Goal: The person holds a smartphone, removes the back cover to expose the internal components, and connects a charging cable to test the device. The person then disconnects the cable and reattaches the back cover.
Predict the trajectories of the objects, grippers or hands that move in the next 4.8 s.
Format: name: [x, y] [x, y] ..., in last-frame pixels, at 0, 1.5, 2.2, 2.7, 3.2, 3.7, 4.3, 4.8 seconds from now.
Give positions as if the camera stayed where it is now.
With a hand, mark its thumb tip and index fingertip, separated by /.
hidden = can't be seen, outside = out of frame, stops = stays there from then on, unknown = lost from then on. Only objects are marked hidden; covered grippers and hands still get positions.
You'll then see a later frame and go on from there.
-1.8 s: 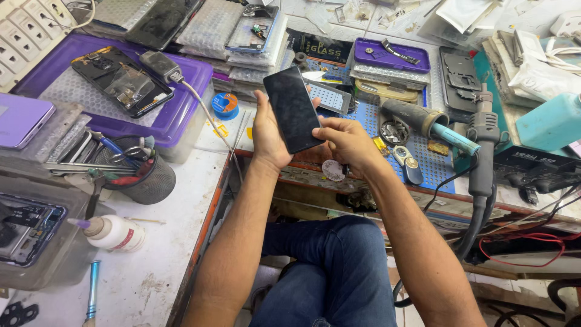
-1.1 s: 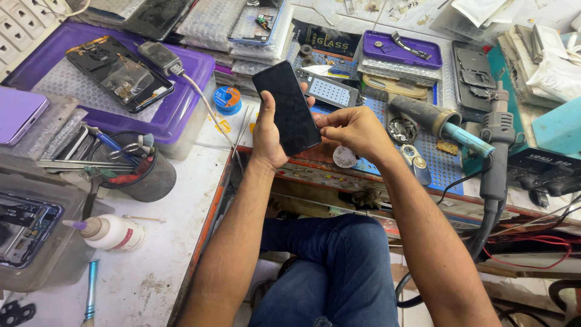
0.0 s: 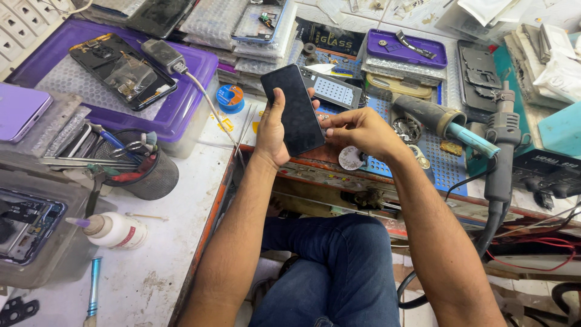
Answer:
black smartphone: [294, 109] [288, 109] [286, 110] [286, 110] [281, 111] [283, 113] [294, 112] [302, 119]
bunch of keys with round tag: [352, 156] [364, 133] hidden hidden [308, 137] [160, 199] [171, 202] [171, 202]
left hand: [275, 88]/[302, 86] [268, 89]/[296, 85] [266, 91]/[290, 85] [269, 90]/[292, 83] [269, 93]/[292, 89] [269, 93]/[289, 87] [294, 104]/[288, 83] [309, 118]/[279, 76]
right hand: [330, 135]/[321, 126] [336, 109]/[335, 101] [325, 115]/[328, 107] [326, 88]/[329, 80] [276, 114]/[277, 103] [162, 212]/[153, 182] [334, 141]/[347, 118] [330, 155]/[321, 138]

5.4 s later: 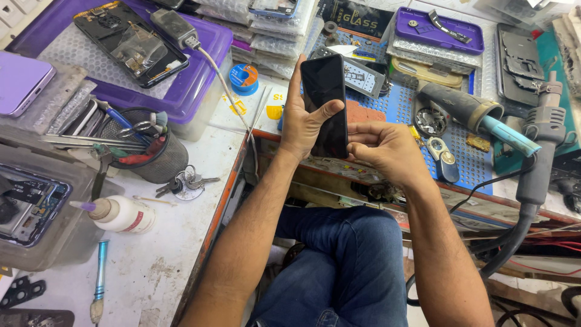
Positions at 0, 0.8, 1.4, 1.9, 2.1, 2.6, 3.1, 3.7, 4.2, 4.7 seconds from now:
black smartphone: [325, 107] [325, 108] [326, 108] [327, 109] [329, 111] [336, 113] [338, 117] [345, 122] [346, 127] [347, 134]
left hand: [341, 107]/[303, 55] [339, 107]/[305, 58] [337, 104]/[305, 58] [339, 101]/[308, 58] [343, 105]/[310, 56] [354, 108]/[318, 55] [355, 116]/[323, 60] [363, 131]/[341, 64] [365, 142]/[352, 70] [364, 150]/[360, 77]
right hand: [351, 146]/[344, 133] [351, 147]/[344, 135] [352, 139]/[349, 130] [348, 116]/[350, 74] [353, 104]/[353, 54] [365, 75]/[355, 59] [371, 75]/[360, 64] [383, 82]/[377, 78] [388, 96]/[378, 78] [387, 102]/[371, 82]

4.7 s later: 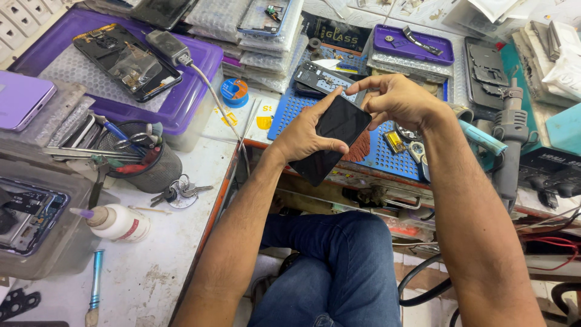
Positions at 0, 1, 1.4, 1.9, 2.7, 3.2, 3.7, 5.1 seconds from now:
black smartphone: [331, 139] [296, 118] [330, 130] [357, 130] [365, 133] [366, 133] [369, 135] [337, 103]
left hand: [347, 154]/[340, 87] [289, 96]/[331, 87] [352, 133]/[339, 83] [385, 143]/[351, 70] [374, 155]/[380, 86] [374, 157]/[380, 81] [366, 160]/[381, 77] [340, 96]/[323, 70]
right hand: [366, 108]/[351, 91] [351, 122]/[350, 111] [369, 118]/[366, 101] [392, 114]/[391, 90] [408, 134]/[397, 101] [407, 137]/[390, 100] [407, 134]/[388, 93] [360, 154]/[383, 110]

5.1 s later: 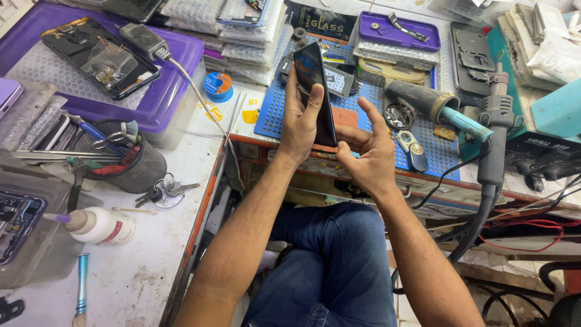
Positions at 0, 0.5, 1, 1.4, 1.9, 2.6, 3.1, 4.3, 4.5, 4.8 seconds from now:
black smartphone: [317, 94] [316, 96] [318, 99] [316, 101] [316, 103] [321, 105] [319, 106] [324, 101] stops
left hand: [319, 87]/[302, 60] [319, 89]/[296, 60] [326, 97]/[295, 61] [326, 101]/[293, 65] [324, 103]/[295, 67] [328, 105]/[297, 68] [326, 103]/[301, 69] [352, 127]/[295, 62] stops
right hand: [342, 146]/[363, 100] [340, 150]/[370, 97] [342, 143]/[356, 100] [342, 135]/[344, 103] [341, 129]/[347, 97] [342, 117]/[352, 83] [349, 110]/[353, 82] [346, 93]/[344, 49] [351, 88]/[342, 61] [353, 84]/[344, 63]

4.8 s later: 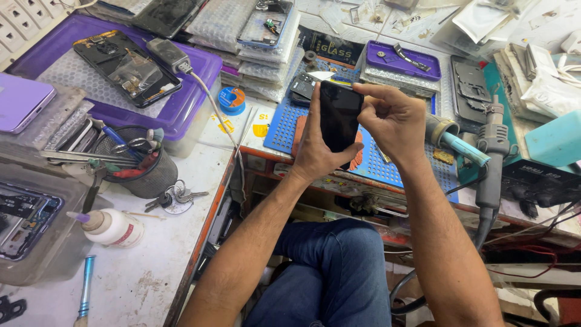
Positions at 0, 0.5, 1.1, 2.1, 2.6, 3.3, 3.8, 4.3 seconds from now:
black smartphone: [340, 120] [343, 122] [347, 124] [356, 127] [328, 117] [326, 128] [320, 135] [311, 137]
left hand: [362, 146]/[315, 86] [360, 148]/[320, 87] [359, 148]/[328, 90] [361, 152]/[331, 91] [353, 136]/[319, 78] [331, 136]/[324, 99] [273, 123]/[327, 105] [264, 123]/[318, 102]
right hand: [365, 105]/[357, 87] [374, 109]/[365, 97] [377, 114]/[372, 105] [359, 104]/[351, 92] [360, 89]/[356, 74] [339, 167]/[347, 113] [336, 171]/[349, 123] [345, 159]/[357, 114]

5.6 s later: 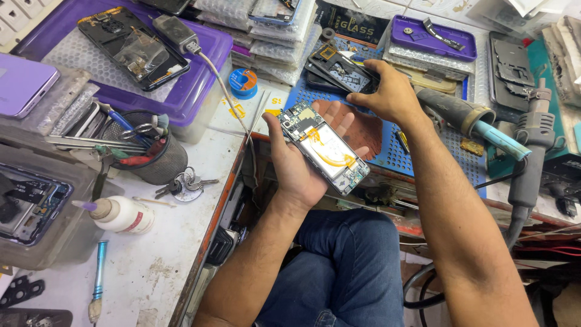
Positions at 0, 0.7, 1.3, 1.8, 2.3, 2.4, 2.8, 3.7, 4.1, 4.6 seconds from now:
black smartphone: [324, 148] [336, 173] [336, 178] [337, 179] [326, 169] [326, 169] [339, 181] [344, 193] [342, 193] [340, 190]
left hand: [261, 118]/[321, 99] [292, 131]/[349, 145] [305, 136]/[351, 146] [298, 137]/[347, 132] [279, 125]/[328, 131] [281, 125]/[335, 130] [308, 150]/[365, 148] [321, 157]/[360, 139] [313, 155]/[364, 155] [305, 148]/[365, 154]
right hand: [351, 100]/[369, 62] [330, 166]/[329, 152] [338, 172]/[337, 162] [359, 160]/[360, 151] [363, 196]/[365, 161] [362, 193]/[367, 156] [351, 179]/[352, 165] [353, 187]/[360, 175] [353, 185]/[362, 178] [355, 193]/[356, 170]

